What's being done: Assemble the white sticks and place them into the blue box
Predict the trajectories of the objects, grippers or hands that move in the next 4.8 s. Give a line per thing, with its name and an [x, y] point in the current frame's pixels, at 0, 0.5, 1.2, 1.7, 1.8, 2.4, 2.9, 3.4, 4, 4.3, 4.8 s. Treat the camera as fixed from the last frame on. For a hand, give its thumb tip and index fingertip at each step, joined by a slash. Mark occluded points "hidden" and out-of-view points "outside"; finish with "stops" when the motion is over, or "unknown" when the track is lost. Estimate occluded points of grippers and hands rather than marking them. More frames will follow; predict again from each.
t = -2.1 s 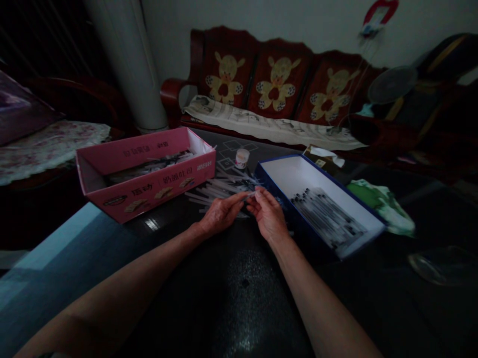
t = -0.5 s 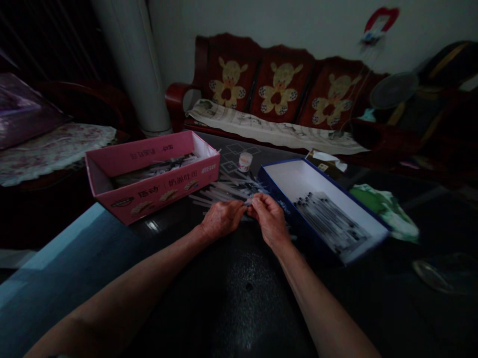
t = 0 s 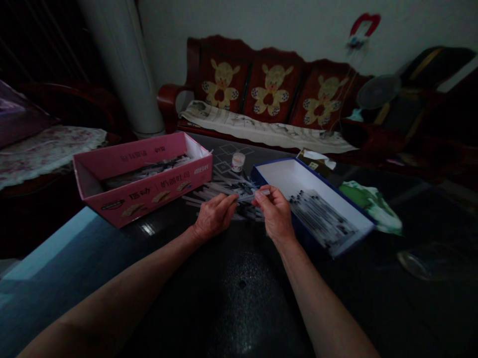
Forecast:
translucent white pen barrel: [253, 195] [268, 193] [314, 208] hidden hidden hidden hidden hidden hidden hidden hidden
translucent white pen barrel: hidden hidden hidden hidden hidden hidden [216, 191] [216, 186] [223, 191] [229, 197] [225, 194]
thin pen refill: hidden hidden hidden hidden hidden hidden hidden hidden [251, 192] [252, 203] [248, 206]
small black pen tip: [242, 284] [242, 284] [242, 284] [238, 273] [241, 249] hidden hidden hidden hidden hidden hidden
left hand: [235, 205]/[238, 196] [233, 205]/[240, 190] [228, 204]/[238, 191] [227, 201]/[237, 191] [226, 201]/[236, 191] [212, 191]/[220, 182] [216, 189]/[218, 191] [225, 190]/[223, 188] [226, 195]/[232, 183] [232, 202]/[240, 189] [226, 195]/[229, 190]
right hand: [256, 194]/[259, 191] [285, 199]/[279, 199] [319, 212]/[316, 210] [242, 273]/[236, 278] [246, 251]/[240, 253] [232, 208]/[231, 204] [247, 202]/[244, 201] [238, 208]/[235, 207] [258, 198]/[254, 199] [261, 208]/[256, 207] [253, 213]/[252, 216]

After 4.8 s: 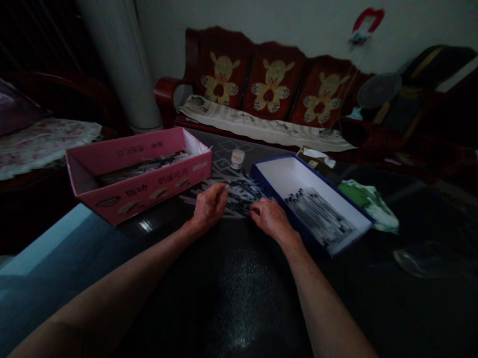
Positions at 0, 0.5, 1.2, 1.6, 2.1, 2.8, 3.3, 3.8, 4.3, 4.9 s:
translucent white pen barrel: [223, 192] [226, 198] [232, 202] [231, 197] [230, 197] [234, 201] stops
thin pen refill: [246, 204] [256, 198] [256, 196] [244, 201] hidden hidden hidden hidden hidden hidden
left hand: [225, 192]/[228, 187] [231, 199]/[233, 195] [236, 206]/[240, 201] [233, 202]/[239, 194] [233, 202]/[238, 194] [237, 206]/[240, 204] [237, 206]/[239, 200] [235, 205]/[240, 201] [235, 206]/[237, 207] [236, 207]/[237, 205]
right hand: [252, 211]/[250, 214] [269, 194]/[268, 193] [268, 190]/[269, 188] [249, 204]/[245, 205] [253, 218]/[248, 219] [244, 203]/[238, 198] [244, 202]/[238, 199] [243, 204]/[239, 198] [242, 202]/[240, 203] [244, 196]/[245, 210]

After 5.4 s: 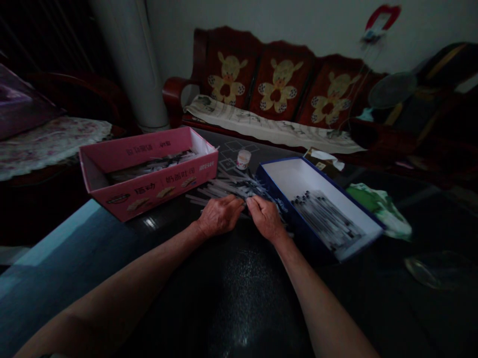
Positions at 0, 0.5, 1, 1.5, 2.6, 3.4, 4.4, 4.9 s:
translucent white pen barrel: [240, 203] [241, 202] [240, 201] [231, 191] [237, 195] [243, 201] stops
small translucent pen cap: hidden hidden hidden hidden [265, 214] [260, 203] [250, 198] [246, 197]
left hand: [243, 208]/[241, 208] [243, 208]/[242, 208] [243, 207]/[241, 209] [234, 193]/[238, 189] [242, 200]/[248, 191] [247, 205]/[254, 201] [248, 205]/[246, 217] [245, 205]/[241, 216]
right hand: [248, 199]/[251, 212] [249, 201]/[250, 212] [248, 199]/[249, 214] [262, 189]/[253, 199] [270, 216]/[263, 220] [264, 206]/[259, 201] [250, 195]/[251, 193] [248, 194]/[246, 193]

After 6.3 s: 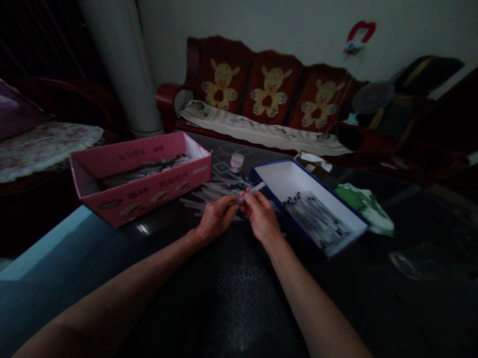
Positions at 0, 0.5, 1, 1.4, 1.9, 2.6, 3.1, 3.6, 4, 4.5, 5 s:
translucent white pen barrel: [251, 193] [245, 201] hidden hidden hidden hidden hidden hidden hidden hidden hidden
translucent white pen barrel: hidden hidden hidden hidden hidden [220, 200] [213, 204] [221, 207] [224, 210] [232, 213] [205, 182]
translucent white pen barrel: hidden hidden hidden hidden hidden hidden [209, 243] [209, 243] [209, 243] [209, 243] [161, 264]
thin pen refill: hidden hidden hidden hidden hidden hidden [243, 201] [246, 192] [257, 191] [253, 203] hidden
left hand: [236, 205]/[239, 200] [239, 210]/[242, 206] [230, 204]/[237, 193] [228, 201]/[235, 194] [211, 189]/[216, 180] [221, 186]/[223, 190] [222, 185]/[225, 181] [233, 195]/[237, 193] [238, 198]/[242, 194] [244, 217]/[251, 211] [212, 171]/[213, 177]
right hand: [247, 193]/[248, 189] [251, 209]/[244, 203] unknown

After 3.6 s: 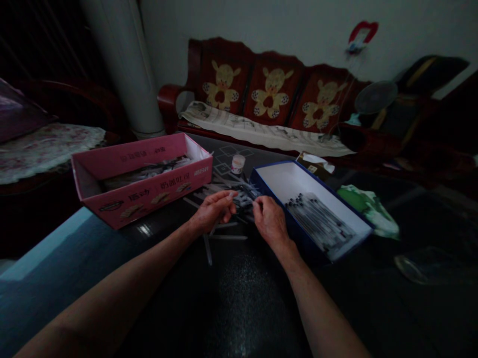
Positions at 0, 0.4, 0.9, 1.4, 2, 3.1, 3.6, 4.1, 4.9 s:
translucent white pen barrel: [222, 209] [225, 212] [233, 215] [206, 183] [204, 183] [236, 213] [238, 221] [238, 218] [240, 217]
translucent white pen barrel: [208, 250] [208, 250] [208, 250] [161, 267] [197, 232] hidden hidden hidden hidden
thin pen refill: [247, 194] [259, 193] [255, 205] hidden hidden hidden hidden hidden hidden
left hand: [234, 197]/[238, 195] [239, 200]/[243, 196] [245, 219]/[253, 213] [213, 173]/[214, 179] [210, 171]/[211, 179] [234, 218]/[239, 203] [240, 227]/[243, 224] [238, 223]/[242, 218] [240, 220]/[241, 221]
right hand: [255, 203]/[253, 203] [274, 197]/[265, 194] [269, 202]/[257, 202] [162, 321]/[161, 311] [214, 242]/[204, 245] [243, 207]/[243, 210] [273, 205]/[269, 202] [255, 232]/[252, 233] [250, 216]/[249, 212]

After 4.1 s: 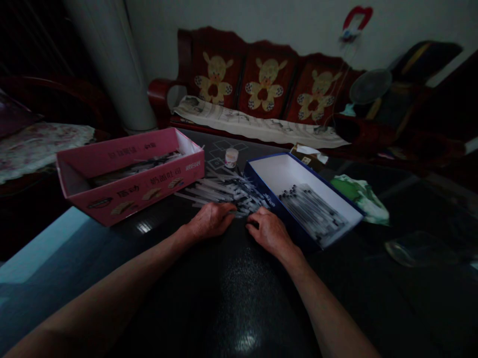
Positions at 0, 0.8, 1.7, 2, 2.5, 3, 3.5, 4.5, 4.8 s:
translucent white pen barrel: [231, 211] [233, 210] [233, 210] [233, 212] [234, 214] [234, 214] [235, 214] [234, 205] [221, 185]
left hand: [231, 216]/[236, 211] [232, 213]/[234, 214] [234, 213]/[235, 216] [235, 215]/[236, 218] [236, 215]/[237, 216] [236, 216]/[237, 217] [237, 218]/[237, 218] [239, 214]/[241, 210] [226, 195]/[229, 197]
right hand: [248, 224]/[246, 225] [242, 208]/[241, 205] [239, 212]/[238, 208] [241, 213]/[239, 213] [243, 215]/[242, 216] [243, 214]/[243, 220] [243, 213]/[243, 221] [243, 204]/[241, 220] [245, 202]/[239, 212]

